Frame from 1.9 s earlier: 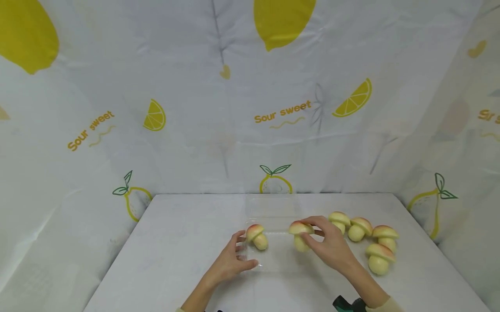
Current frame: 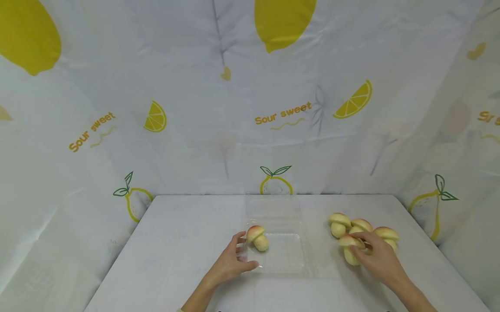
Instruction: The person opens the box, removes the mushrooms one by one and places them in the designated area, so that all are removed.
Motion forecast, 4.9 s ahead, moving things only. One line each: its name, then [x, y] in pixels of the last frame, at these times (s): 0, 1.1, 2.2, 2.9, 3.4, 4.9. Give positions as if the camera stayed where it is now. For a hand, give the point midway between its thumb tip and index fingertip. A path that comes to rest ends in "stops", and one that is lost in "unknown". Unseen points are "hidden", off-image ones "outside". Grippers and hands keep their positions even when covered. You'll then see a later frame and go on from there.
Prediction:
right hand: [357, 244] [358, 246] [341, 239] [316, 233] [298, 232] [264, 228]

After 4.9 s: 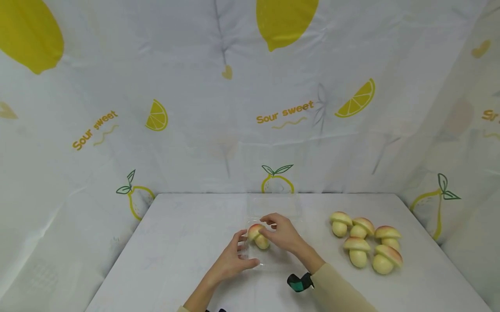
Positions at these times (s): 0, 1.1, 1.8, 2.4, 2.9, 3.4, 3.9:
yellow toy mushroom with reddish cap: [259, 236] [260, 241] [271, 236] [284, 233] [299, 230] [315, 229] [323, 232]
right hand: [266, 227] [260, 235] [272, 230] [287, 227] [303, 225] [320, 223] [329, 226]

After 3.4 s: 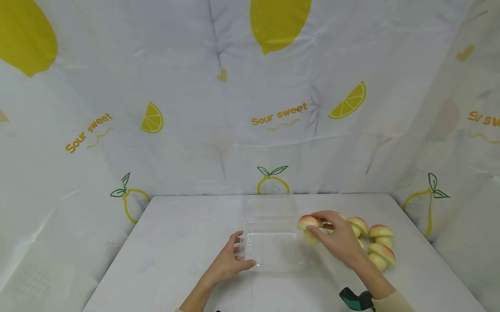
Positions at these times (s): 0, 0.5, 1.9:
yellow toy mushroom with reddish cap: [310, 229] [318, 232] [330, 243]
right hand: [315, 223] [324, 226] [333, 235]

